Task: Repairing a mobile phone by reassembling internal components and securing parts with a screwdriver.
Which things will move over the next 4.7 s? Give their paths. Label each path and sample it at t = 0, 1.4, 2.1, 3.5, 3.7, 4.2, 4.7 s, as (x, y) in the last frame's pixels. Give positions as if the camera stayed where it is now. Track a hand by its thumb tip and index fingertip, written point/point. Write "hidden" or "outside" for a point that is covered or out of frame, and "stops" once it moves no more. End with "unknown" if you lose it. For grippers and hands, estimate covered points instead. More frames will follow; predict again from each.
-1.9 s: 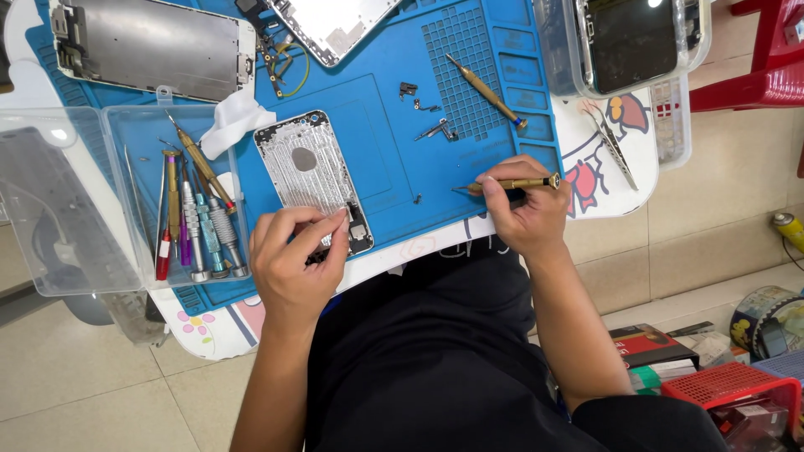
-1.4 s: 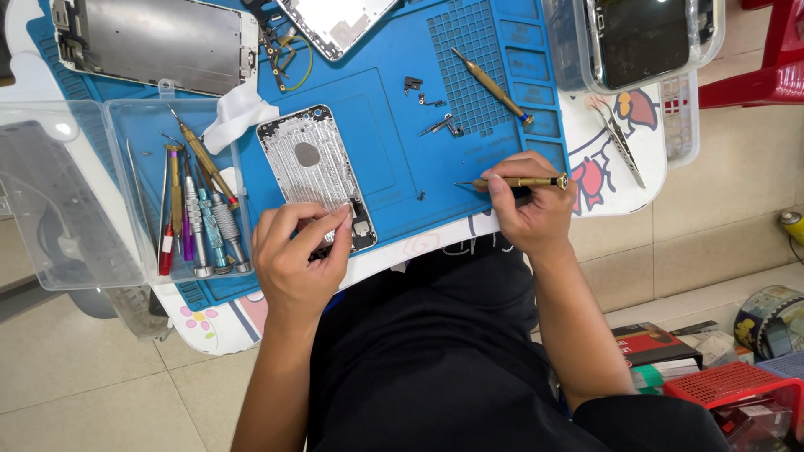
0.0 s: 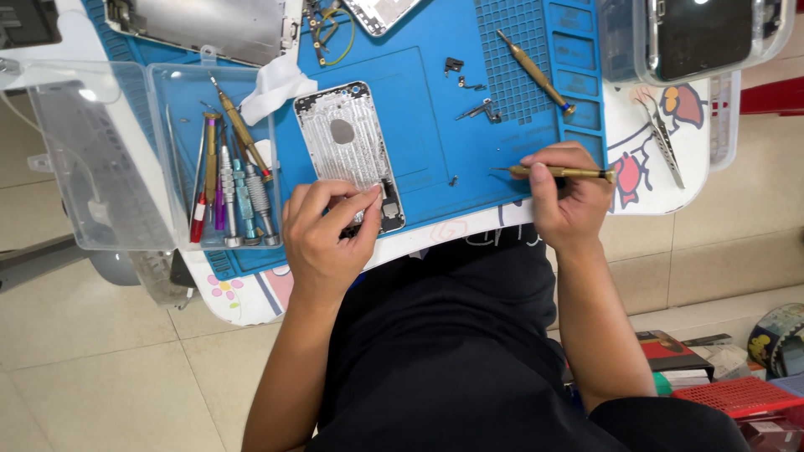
gold precision screwdriver with black collar: (560, 172) (452, 151) (450, 151) (398, 171) (400, 175) (387, 174) (377, 185)
right hand: (534, 162)/(531, 161) (421, 166)/(414, 154) (418, 167)/(413, 155) (385, 188)/(381, 179) (386, 194)/(376, 182) (384, 188)/(376, 173) (382, 193)/(357, 169)

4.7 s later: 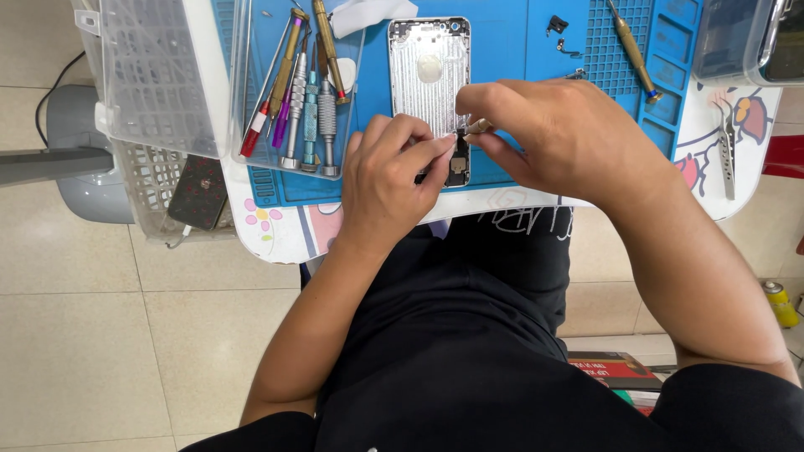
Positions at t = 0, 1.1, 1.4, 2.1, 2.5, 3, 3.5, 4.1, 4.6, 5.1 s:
gold precision screwdriver with black collar: (480, 126) hidden hidden hidden hidden hidden hidden (535, 123) (658, 143) (633, 158)
left hand: (447, 154)/(450, 145) (446, 153)/(451, 141) (445, 154)/(450, 141) (450, 149)/(450, 141) (449, 149)/(450, 139) (448, 149)/(451, 140) (448, 148)/(450, 138) (448, 148)/(451, 137) (447, 147)/(452, 134) (445, 140)/(450, 126)
right hand: (477, 137)/(469, 101) (477, 135)/(506, 120) (472, 141)/(508, 124) (479, 135)/(510, 120) (480, 135)/(515, 120) (479, 137)/(514, 123) (495, 138)/(512, 125) (517, 129)/(529, 117) (664, 136)/(654, 134) (630, 156)/(626, 149)

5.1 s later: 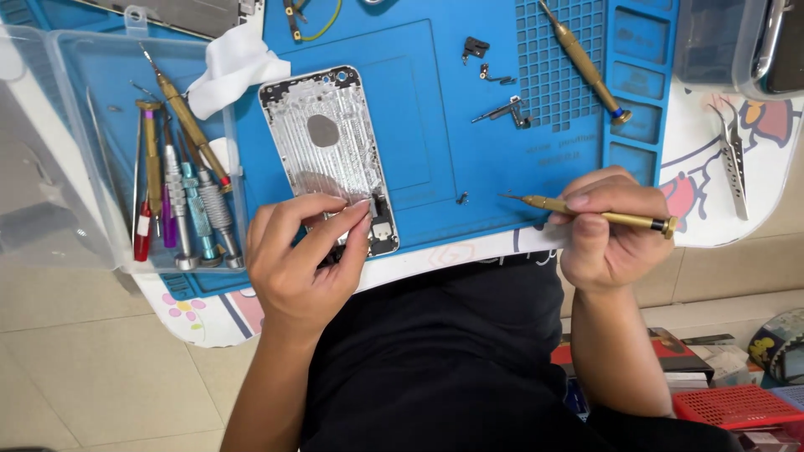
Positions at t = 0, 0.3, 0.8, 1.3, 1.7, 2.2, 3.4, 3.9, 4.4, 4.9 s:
gold precision screwdriver with black collar: (595, 213) (614, 199) (598, 191) (611, 187) (528, 254) (472, 275) (482, 262) (474, 259) (473, 258) (487, 255)
left hand: (364, 212)/(361, 203) (360, 209)/(357, 199) (357, 213)/(356, 208) (356, 233)/(355, 223) (374, 264)/(348, 257) (395, 283)/(369, 267) (391, 265)/(374, 267) (393, 269)/(378, 270) (394, 270)/(377, 268) (387, 280)/(372, 268)
right hand: (588, 217)/(590, 196) (616, 201)/(604, 187) (590, 188)/(583, 178) (618, 184)/(602, 176) (534, 254)/(512, 236) (468, 277)/(453, 254) (486, 264)/(466, 246) (476, 261)/(457, 245) (473, 260)/(454, 242) (493, 252)/(471, 234)

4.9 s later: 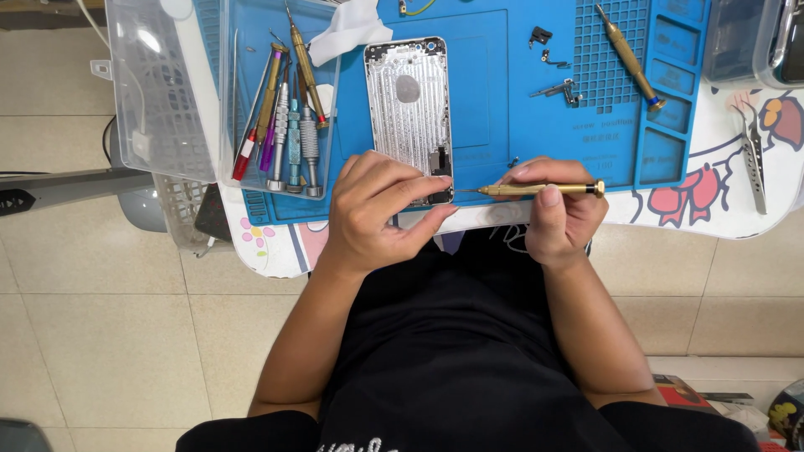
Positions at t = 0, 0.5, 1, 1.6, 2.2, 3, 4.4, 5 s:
gold precision screwdriver with black collar: (540, 190) (557, 172) (498, 167) (498, 161) (494, 166) (480, 154) hidden hidden
left hand: (450, 204)/(443, 183) (409, 189)/(431, 161) (415, 182)/(435, 158) (416, 177)/(432, 156) (423, 190)/(431, 153) (438, 193)/(436, 155) stops
right hand: (547, 183)/(526, 174) (549, 173)/(543, 160) (481, 168)/(483, 157) (477, 160)/(479, 154) (473, 161)/(474, 157) (454, 156)/(457, 153) (442, 173)/(456, 164) (444, 172)/(460, 153)

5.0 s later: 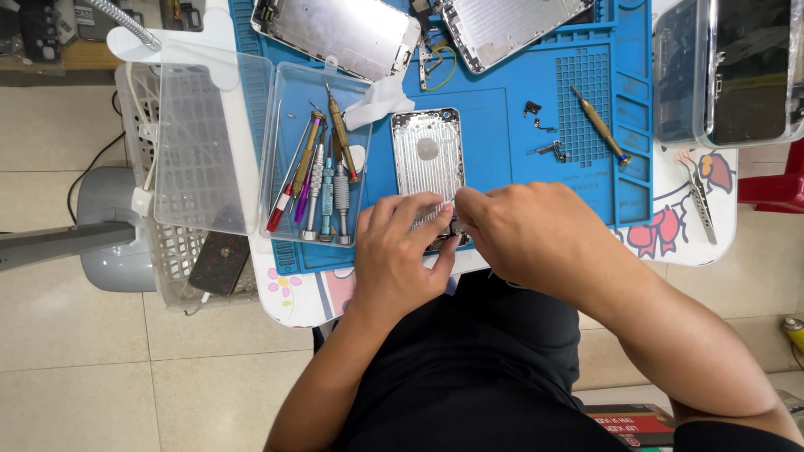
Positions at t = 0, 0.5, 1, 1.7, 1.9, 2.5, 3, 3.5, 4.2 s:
gold precision screwdriver with black collar: hidden hidden (583, 174) (564, 197) (565, 198) (583, 204) (582, 192) (572, 195) (569, 204)
left hand: (453, 241)/(452, 211) (453, 241)/(451, 210) (454, 234)/(449, 206) (429, 232)/(450, 203) (428, 232)/(450, 203) (426, 233)/(451, 204) (413, 242)/(443, 204) (424, 248)/(454, 218) (424, 252)/(452, 225)
right hand: (467, 229)/(479, 212) (469, 225)/(478, 220) (575, 174)/(577, 163) (560, 198)/(562, 192) (560, 199)/(562, 193) (573, 205)/(575, 194) (573, 197)/(566, 188) (563, 196)/(555, 187) (560, 208)/(550, 198)

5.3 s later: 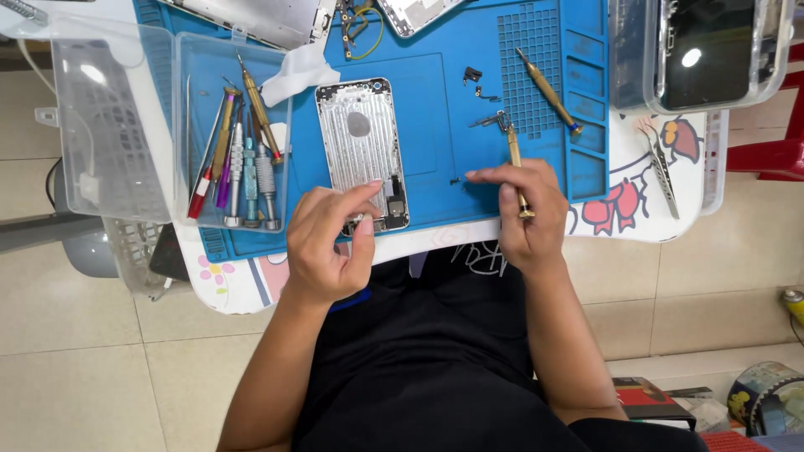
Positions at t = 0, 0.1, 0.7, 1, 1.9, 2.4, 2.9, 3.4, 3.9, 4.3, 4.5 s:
gold precision screwdriver with black collar: (516, 166) (512, 168) (502, 155) (493, 144) (560, 261) (516, 287) (531, 311) (515, 356) (487, 357) (475, 333) (477, 327)
tiny dark metal phone bracket: (455, 181) (455, 181) (460, 178) (460, 179) hidden hidden (442, 336) (443, 354) (421, 347) hidden hidden
left hand: (365, 216)/(375, 183) (366, 217)/(375, 184) (366, 220)/(371, 185) (359, 222)/(355, 188) (390, 240)/(402, 230) (474, 347)/(475, 329) (448, 356)/(434, 335) (442, 372)/(431, 352) (413, 362)/(406, 341) (409, 353)/(400, 334) (408, 353)/(395, 329)
right hand: (500, 178)/(486, 174) (492, 183)/(485, 177) (464, 183)/(476, 176) (463, 181)/(470, 174) (527, 307)/(558, 297) (479, 328)/(520, 320) (523, 345)/(504, 308) (487, 362)/(482, 352) (422, 346)/(430, 334) (426, 335)/(424, 327) (430, 334)/(427, 327)

